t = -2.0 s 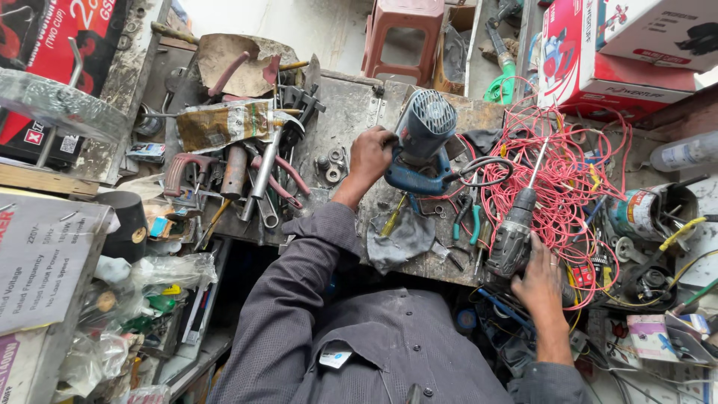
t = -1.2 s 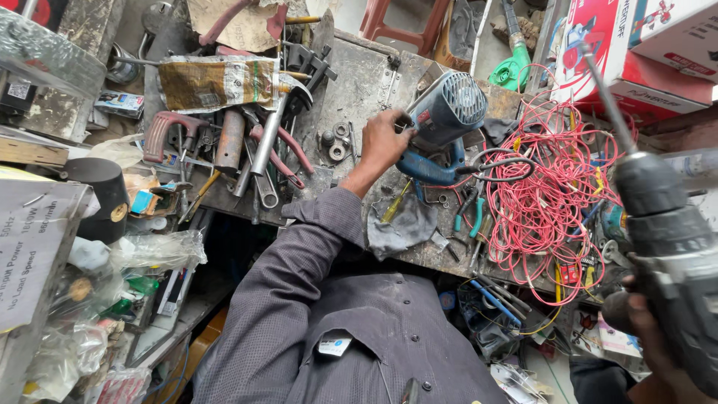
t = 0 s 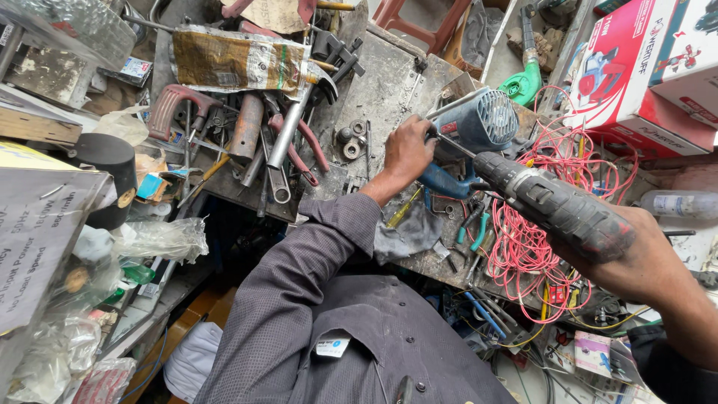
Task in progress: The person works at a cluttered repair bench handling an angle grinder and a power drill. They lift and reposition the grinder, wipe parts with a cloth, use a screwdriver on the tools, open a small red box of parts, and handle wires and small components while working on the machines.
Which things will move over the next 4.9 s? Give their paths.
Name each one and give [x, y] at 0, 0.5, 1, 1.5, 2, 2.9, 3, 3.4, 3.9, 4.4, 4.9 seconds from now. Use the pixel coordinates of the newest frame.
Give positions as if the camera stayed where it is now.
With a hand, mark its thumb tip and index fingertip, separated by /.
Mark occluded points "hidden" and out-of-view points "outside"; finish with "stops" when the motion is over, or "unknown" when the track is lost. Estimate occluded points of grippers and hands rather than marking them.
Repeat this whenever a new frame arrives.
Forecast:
black and grey cordless drill: [561, 210] [575, 202] [584, 186] [570, 198] [559, 162] [563, 128] [558, 124] [559, 118] [569, 199] [591, 272] [488, 226]
blue power cutter with vented motor: [469, 136] [477, 132] [477, 127] [478, 130] [465, 134] [464, 140] [461, 142] [458, 146] [442, 147] [412, 131] [412, 123]
left hand: [433, 142]/[430, 134] [443, 137]/[438, 129] [443, 134]/[439, 125] [442, 136]/[441, 128] [434, 144]/[431, 135] [434, 154]/[428, 146] [433, 156]/[426, 147] [429, 161]/[423, 147] [415, 159]/[405, 148] [395, 145]/[389, 132] [388, 129]/[394, 127]
right hand: [547, 244]/[559, 224] [560, 236]/[564, 219] [561, 225]/[560, 188] [568, 237]/[567, 198] [551, 202]/[538, 161] [558, 170]/[518, 137] [551, 170]/[508, 139] [559, 159]/[538, 131] [566, 233]/[556, 190] [557, 290]/[592, 270] [472, 251]/[502, 226]

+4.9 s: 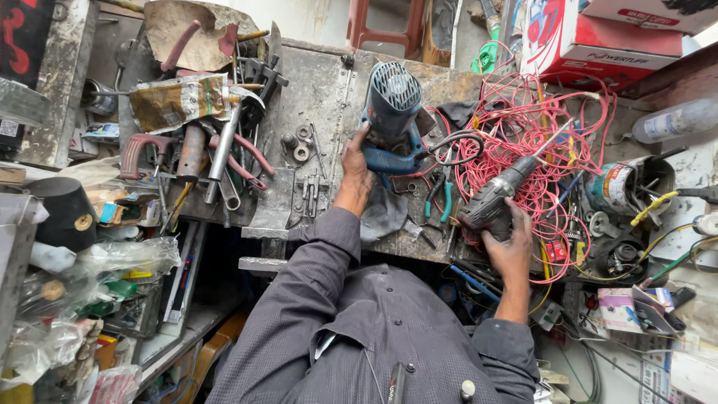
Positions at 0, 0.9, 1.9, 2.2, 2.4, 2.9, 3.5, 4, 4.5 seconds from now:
black and grey cordless drill: [494, 202] [490, 206] [493, 195] [489, 195] [479, 208] [481, 206] [488, 195] stops
blue power cutter with vented motor: [392, 117] [387, 122] [402, 102] [400, 115] [395, 117] [402, 119] [394, 103] stops
grey cloth rag: [384, 215] [384, 215] [384, 215] [384, 215] [384, 215] [384, 215] [384, 215] [384, 215] [364, 214]
left hand: [365, 127]/[373, 125] [366, 127]/[351, 129] [411, 125]/[383, 73] [431, 106]/[418, 56] [424, 107]/[413, 65] [429, 114]/[419, 51] [234, 203]/[221, 194] [265, 183]/[244, 176] [264, 176]/[243, 172]
right hand: [483, 233]/[508, 199] [479, 237]/[506, 203] [480, 224]/[509, 191] [477, 230]/[505, 197] [469, 241]/[493, 206] [484, 222]/[505, 191] [459, 196]/[465, 180] [436, 205]/[438, 187] [374, 235]/[366, 213]

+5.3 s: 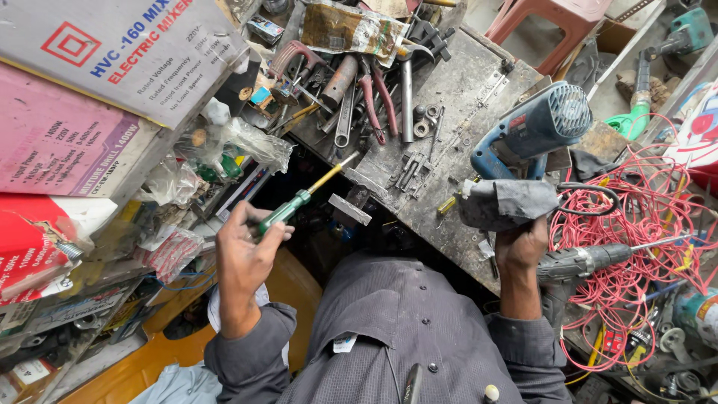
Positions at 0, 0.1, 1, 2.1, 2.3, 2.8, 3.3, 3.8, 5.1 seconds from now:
grey cloth rag: [507, 203] [510, 200] [558, 167] [591, 186] [707, 232] [541, 194] [521, 208] [539, 223] [464, 213]
green-handled screwdriver with yellow shaft: [305, 195] [301, 183] [481, 213] [493, 220] [476, 232] [508, 208] [542, 204] [513, 204] [534, 222]
left hand: [278, 223]/[269, 223] [277, 225]/[266, 225] [463, 234]/[466, 217] [453, 239]/[461, 221] [427, 238]/[434, 227] [462, 230]/[469, 218] [457, 223]/[476, 209] [476, 224]/[481, 219] [546, 150]/[585, 111]
right hand: [545, 204]/[528, 183] [551, 203]/[534, 179] [559, 174]/[537, 160] [583, 205]/[600, 186] [695, 244]/[717, 229] [545, 209]/[538, 188] [497, 221]/[513, 201] [562, 228]/[555, 204] [521, 259]/[514, 245]

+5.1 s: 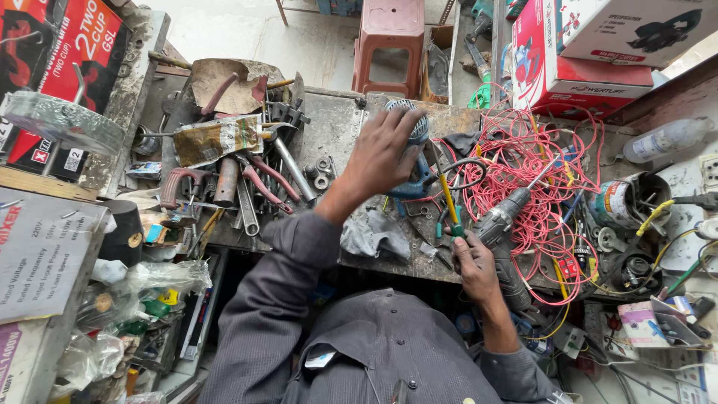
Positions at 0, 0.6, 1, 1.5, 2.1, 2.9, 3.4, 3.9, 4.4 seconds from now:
blue power cutter with vented motor: [408, 146] [395, 159] [396, 162] [400, 164] [403, 162] [403, 161] [401, 161] stops
green-handled screwdriver with yellow shaft: [450, 205] [430, 215] [429, 217] [439, 213] [447, 211] [448, 213] [450, 211] [450, 211] [444, 212]
left hand: [412, 152]/[417, 113] [405, 166]/[423, 130] [409, 166]/[424, 131] [416, 170]/[428, 130] [419, 172]/[433, 128] [419, 171]/[432, 127] [416, 170]/[439, 135] [411, 170]/[437, 142] [411, 170]/[436, 141]
right hand: [458, 240]/[448, 232] [447, 241]/[429, 237] [447, 245]/[426, 240] [444, 237]/[448, 228] [448, 237]/[466, 226] [452, 233]/[465, 224] [452, 235]/[468, 227] [451, 235]/[470, 228] [450, 231]/[458, 226]

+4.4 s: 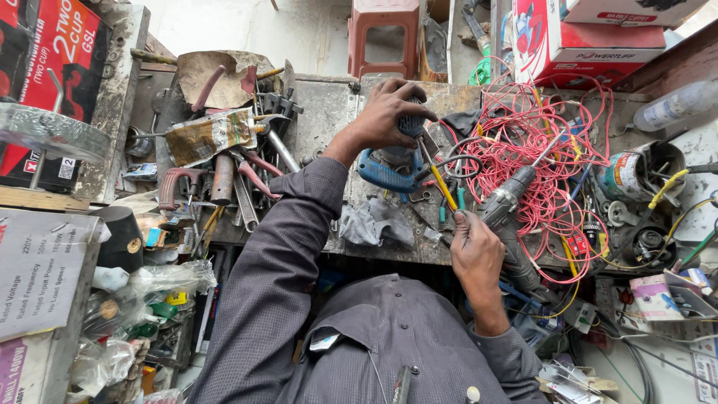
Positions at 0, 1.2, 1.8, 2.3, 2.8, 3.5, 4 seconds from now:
green-handled screwdriver with yellow shaft: [447, 194] [458, 206] [419, 198] [396, 206] [404, 205] [400, 191] [387, 198]
left hand: [411, 154]/[434, 121] [368, 127]/[368, 119] [416, 168]/[420, 167] [408, 170]/[407, 168] [414, 165]/[412, 161] [410, 176]/[406, 166] [396, 189]/[396, 180]
right hand: [454, 214]/[461, 207] [458, 233]/[465, 219] [417, 221]/[417, 212] [395, 222]/[394, 215] [406, 226]/[405, 214] [432, 149]/[434, 139] [423, 144]/[431, 134]

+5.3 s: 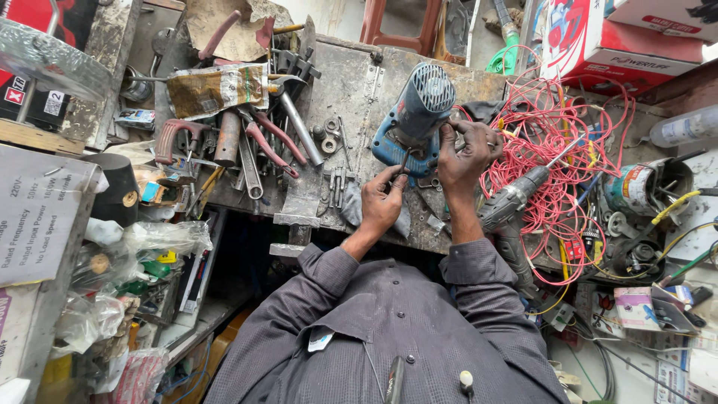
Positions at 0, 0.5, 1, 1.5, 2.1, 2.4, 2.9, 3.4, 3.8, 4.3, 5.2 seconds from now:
green-handled screwdriver with yellow shaft: [393, 185] [392, 183] [392, 183] [392, 186] [403, 195] [393, 199] [375, 202] [361, 203] [376, 198] [456, 199] [394, 201]
left hand: [404, 177]/[406, 169] [401, 176]/[403, 166] [401, 176]/[402, 167] [401, 176]/[405, 168] [411, 177]/[416, 171] [400, 177]/[405, 170] [378, 176]/[383, 172] [363, 177]/[367, 173] [377, 180]/[382, 174] [371, 190]/[374, 175] [368, 175]/[364, 160]
right hand: [442, 125]/[450, 124] [436, 130]/[445, 121] [438, 121]/[447, 122] [444, 158]/[451, 156] [454, 194]/[463, 203] [459, 201]/[457, 196] [446, 197]/[441, 195] [384, 193]/[387, 188] [377, 231]/[377, 212] [438, 227]/[439, 220] [405, 230]/[407, 207]

